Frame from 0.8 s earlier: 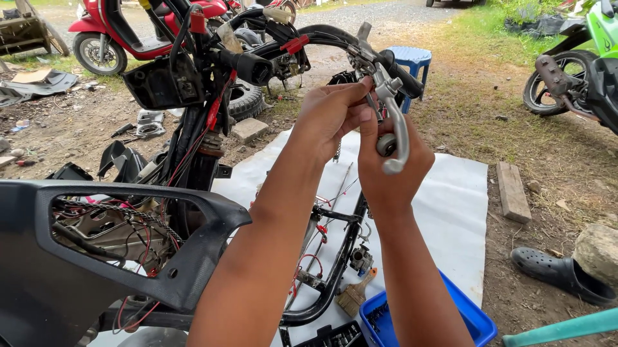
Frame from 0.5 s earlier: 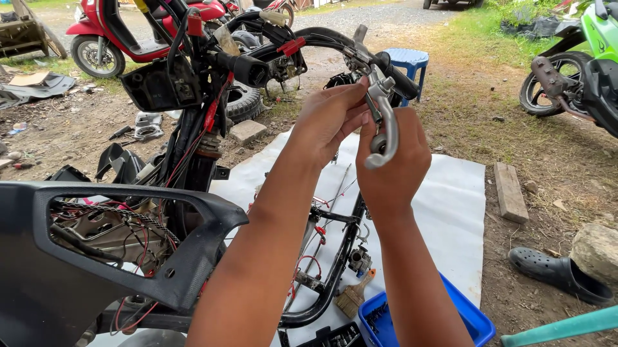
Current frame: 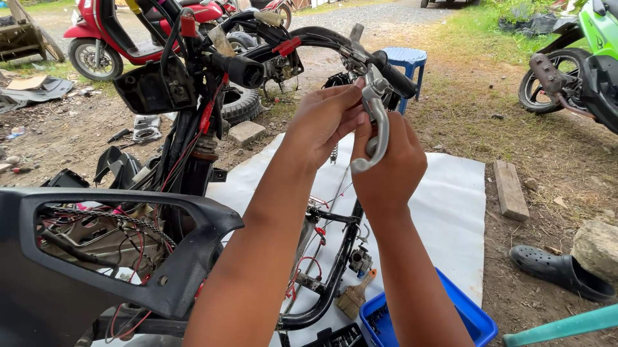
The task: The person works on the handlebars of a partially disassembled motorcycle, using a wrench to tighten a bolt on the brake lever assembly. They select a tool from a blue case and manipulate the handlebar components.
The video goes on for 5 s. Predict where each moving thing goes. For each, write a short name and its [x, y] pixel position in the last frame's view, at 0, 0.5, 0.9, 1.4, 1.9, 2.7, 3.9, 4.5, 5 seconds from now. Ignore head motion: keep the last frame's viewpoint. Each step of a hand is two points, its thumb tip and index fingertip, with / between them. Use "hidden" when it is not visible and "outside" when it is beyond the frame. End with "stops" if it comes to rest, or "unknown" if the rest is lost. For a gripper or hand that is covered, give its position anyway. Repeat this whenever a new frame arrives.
ratchet wrench with extension: [372, 143] [376, 139] [376, 140] [374, 136] [376, 133] [385, 141] [370, 135] [371, 141] [373, 149]
silver brake lever: [381, 123] [390, 128] [391, 126] [390, 126] [379, 121] [378, 125] [377, 125] [375, 129] [365, 131]
left hand: [359, 82]/[368, 91] [358, 79]/[367, 92] [356, 79]/[365, 89] [348, 76]/[364, 87] [346, 74]/[357, 80] [346, 75]/[358, 79] [344, 71]/[353, 73] stops
right hand: [366, 114]/[374, 125] [365, 115]/[378, 126] [369, 115]/[376, 125] [365, 117]/[376, 128] [365, 120]/[381, 128] [363, 117]/[380, 130] [354, 125]/[370, 123] [356, 127]/[362, 123] [367, 124]/[375, 139]

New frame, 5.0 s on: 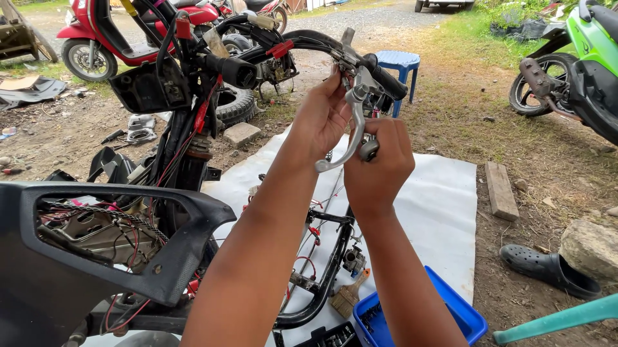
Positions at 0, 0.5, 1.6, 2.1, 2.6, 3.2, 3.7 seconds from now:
ratchet wrench with extension: [366, 146] [355, 134] [360, 230] [372, 270] [377, 282] [367, 280] [380, 287]
silver brake lever: [357, 127] [396, 150] stops
left hand: [333, 72]/[345, 72] [334, 89]/[348, 88] [338, 192]/[345, 193] [349, 236]/[355, 238] [356, 252]/[362, 255] [340, 247]/[346, 252] [355, 260]/[362, 263]
right hand: [359, 119]/[367, 134] [355, 138]/[368, 144] [358, 234]/[353, 232] [367, 272]/[367, 279] [363, 273]/[363, 286] [356, 277]/[357, 281] [374, 264]/[369, 267]

